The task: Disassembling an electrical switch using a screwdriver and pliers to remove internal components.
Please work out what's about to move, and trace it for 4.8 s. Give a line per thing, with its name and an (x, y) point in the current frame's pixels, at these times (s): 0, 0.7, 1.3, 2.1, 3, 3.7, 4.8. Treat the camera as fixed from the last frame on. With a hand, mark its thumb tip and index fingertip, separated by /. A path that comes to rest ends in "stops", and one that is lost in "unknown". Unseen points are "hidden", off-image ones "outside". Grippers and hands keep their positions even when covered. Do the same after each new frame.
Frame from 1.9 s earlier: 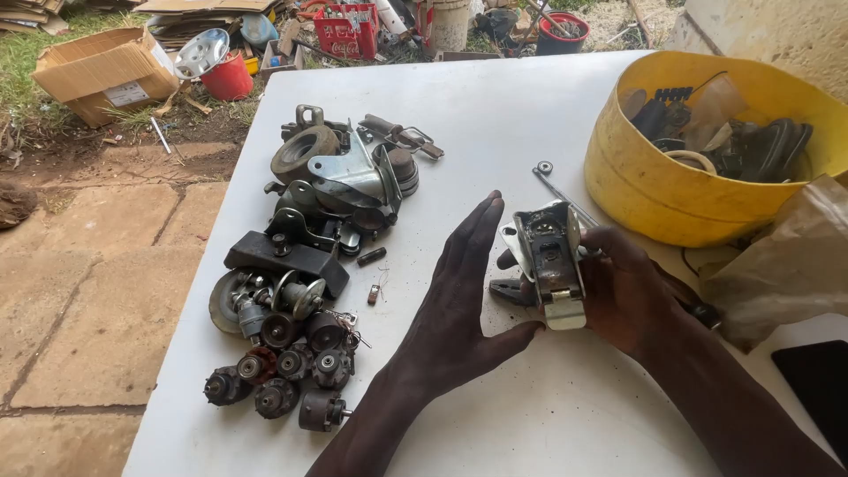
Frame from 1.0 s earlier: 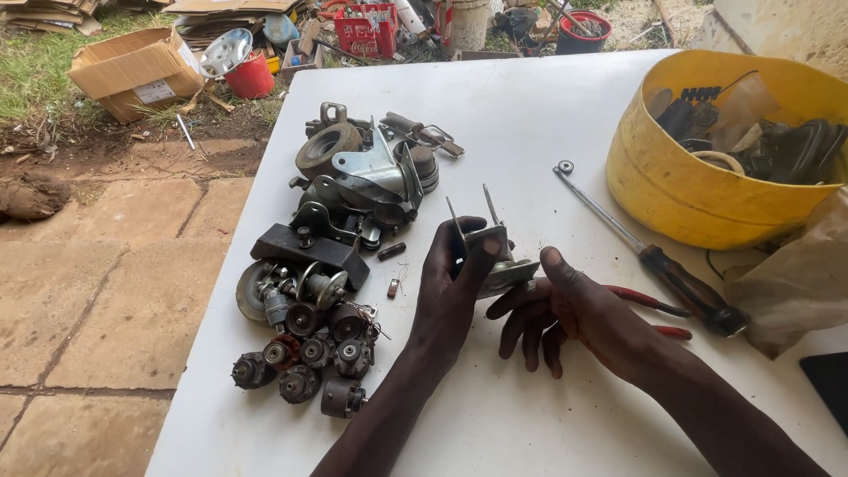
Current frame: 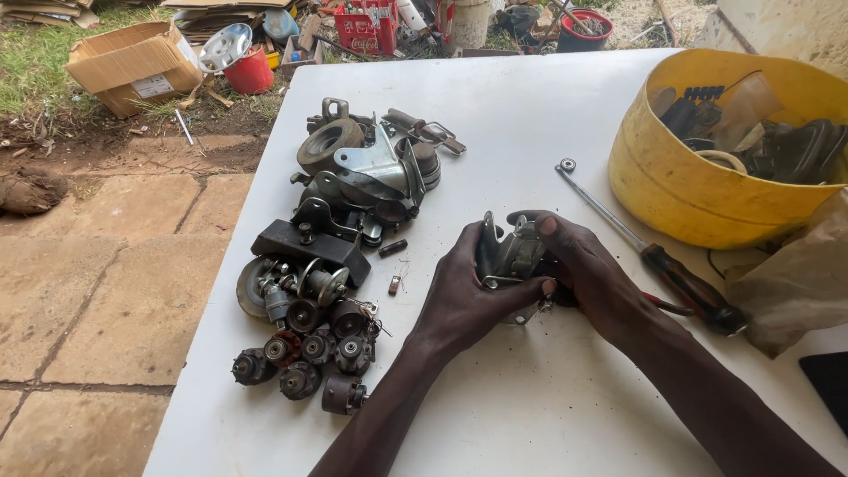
left hand: (546, 288)/(504, 239) (555, 293)/(514, 239) (551, 295)/(511, 238) (549, 290)/(511, 242) (549, 282)/(505, 224) (549, 285)/(508, 230) (555, 284)/(523, 215)
right hand: (539, 218)/(497, 215) (542, 201)/(511, 223) (533, 236)/(502, 215) (542, 232)/(506, 207) (531, 236)/(495, 201) (537, 252)/(515, 208) (541, 258)/(512, 195)

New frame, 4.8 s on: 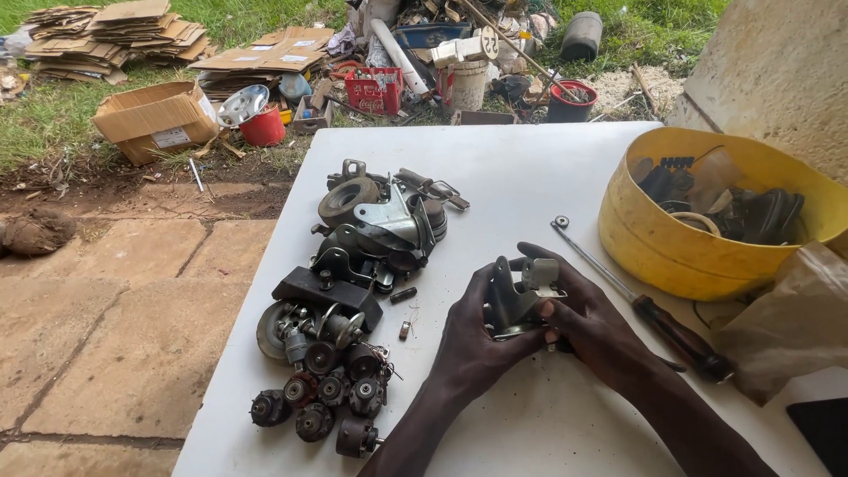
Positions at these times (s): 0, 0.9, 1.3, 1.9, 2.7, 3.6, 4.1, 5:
left hand: (556, 330)/(524, 266) (556, 332)/(529, 271) (562, 335)/(540, 274) (556, 327)/(520, 270) (551, 319)/(526, 267) (551, 334)/(517, 258) stops
right hand: (542, 305)/(514, 249) (561, 283)/(528, 248) (556, 258)/(521, 264) (558, 311)/(533, 260) (548, 299)/(540, 275) (574, 271)/(530, 257) (577, 280)/(529, 250) (565, 275)/(543, 271)

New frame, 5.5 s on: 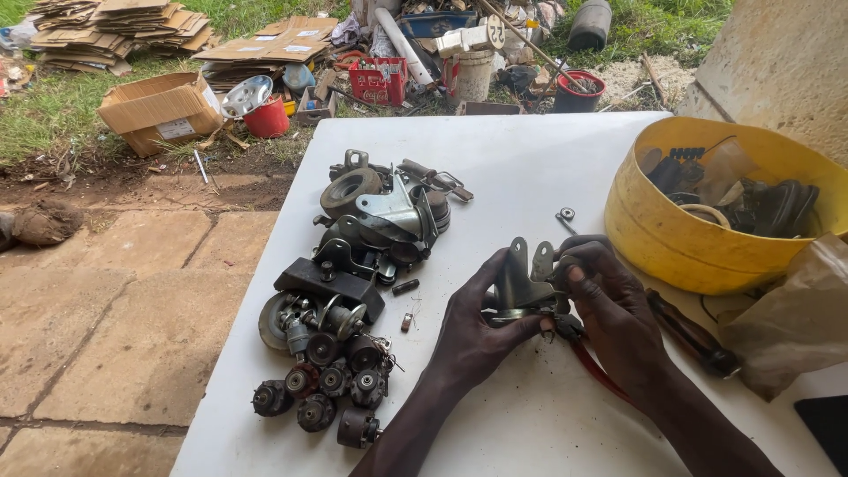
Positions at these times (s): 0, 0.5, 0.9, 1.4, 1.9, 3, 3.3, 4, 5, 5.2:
metal caster bracket with brake lever: (526, 288) (517, 278) (520, 282) (496, 254) (493, 219) (469, 205) (476, 215) (404, 269) (405, 290) (405, 290)
left hand: (554, 326)/(515, 245) (543, 299)/(518, 254) (542, 324)/(502, 237) (516, 293)/(461, 240) (550, 329)/(543, 317) (533, 326)/(528, 328) (535, 328)/(530, 332) (550, 339)/(539, 345) (567, 361)/(562, 348) (570, 370)/(563, 358)
right hand: (574, 263)/(558, 267) (546, 291)/(543, 229) (528, 309)/(523, 238) (488, 263)/(505, 194) (471, 224)/(502, 154) (459, 234)/(466, 161) (467, 240)/(476, 179) (392, 296)/(378, 206) (472, 256)/(443, 206) (467, 257)/(436, 207)

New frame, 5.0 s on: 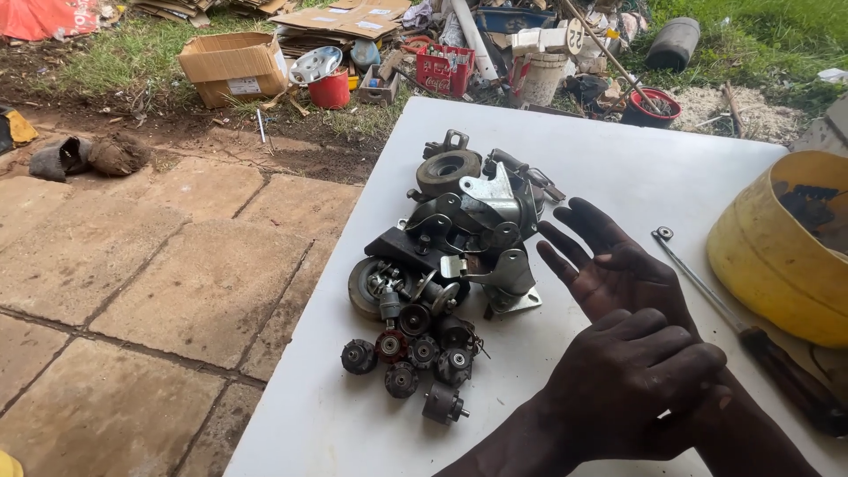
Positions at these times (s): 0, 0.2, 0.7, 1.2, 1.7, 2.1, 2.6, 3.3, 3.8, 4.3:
short rusty metal sleeve: hidden hidden hidden hidden hidden hidden hidden outside (685, 334) (607, 283)
cream plastic ring: hidden hidden hidden (846, 266) (846, 266) (846, 266) (847, 241) outside (688, 359) (680, 371)
left hand: (727, 385)/(714, 371) (733, 394)/(715, 381) (758, 425)/(707, 417) (727, 377)/(705, 288) (651, 319)/(654, 285) (650, 328)/(654, 294) (646, 328)/(648, 292) (642, 331)/(648, 292) (697, 369)/(702, 294) (601, 283)/(617, 268)
right hand: (599, 259)/(572, 202) (597, 258)/(567, 202) (632, 246)/(569, 211) (713, 329)/(613, 293) outside (825, 289)/(786, 243) outside/(826, 231) outside (680, 332)/(659, 316) (682, 340)/(668, 338)

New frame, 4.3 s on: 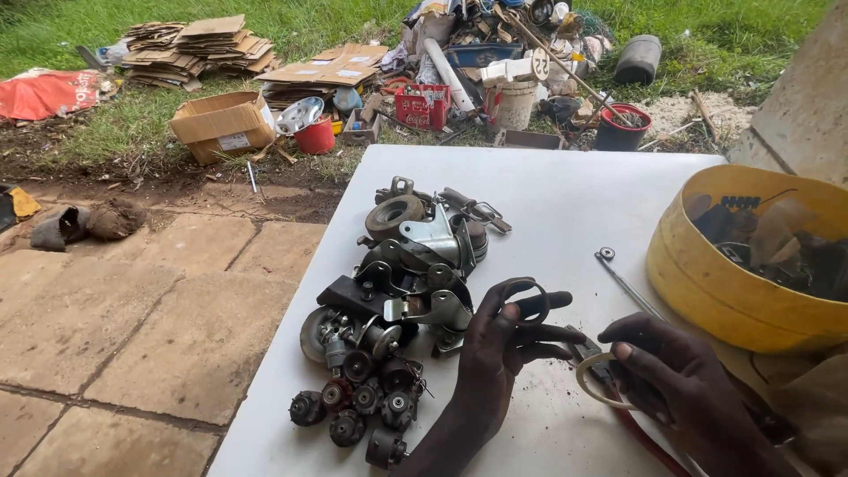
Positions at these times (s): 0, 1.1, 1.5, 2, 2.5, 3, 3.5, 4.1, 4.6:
short rusty metal sleeve: (526, 303) (411, 265) (417, 261) stops
cream plastic ring: (608, 380) (612, 377) (615, 361) (616, 362) (595, 370) (607, 367) (592, 373) (796, 195) (732, 226)
left hand: (517, 303)/(536, 288) (416, 289)/(411, 235) (401, 252)/(406, 221) (591, 351)/(592, 359) (559, 335)/(568, 359) (577, 346)/(577, 348) (569, 346)/(572, 333) (571, 354)/(576, 325) (574, 362)/(584, 335)
right hand: (614, 350)/(603, 349) (619, 345)/(605, 348) (637, 331)/(616, 323) (639, 331)/(615, 306) (616, 340)/(607, 357) (620, 328)/(614, 368) (608, 339)/(599, 344) (826, 170)/(811, 157) (795, 277)/(793, 260)

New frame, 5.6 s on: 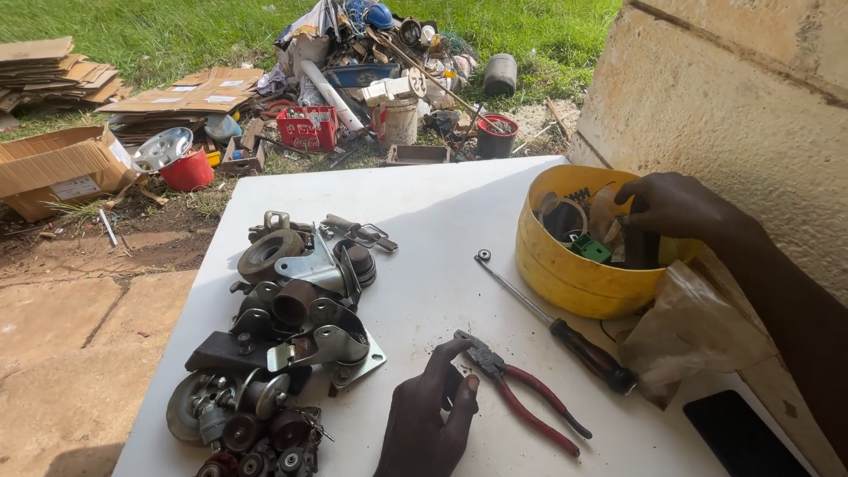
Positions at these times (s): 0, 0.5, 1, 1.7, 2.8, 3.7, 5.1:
small metal fitting with dark stem: hidden hidden (569, 281) (480, 350) (473, 347) (471, 341) (446, 329)
black oval piece with two holes: (640, 242) (606, 248) stops
left hand: (469, 382)/(473, 348) (468, 380)/(472, 347) (477, 370)/(475, 334) (476, 360)/(471, 343) (474, 360)/(473, 339) (470, 358)/(451, 316) (442, 340)/(440, 329)
right hand: (629, 225)/(617, 204) (642, 240)/(637, 229) (591, 302)/(563, 263) (487, 354)/(481, 355) (488, 365)/(479, 343) (487, 356)/(479, 338) (497, 337)/(496, 325)

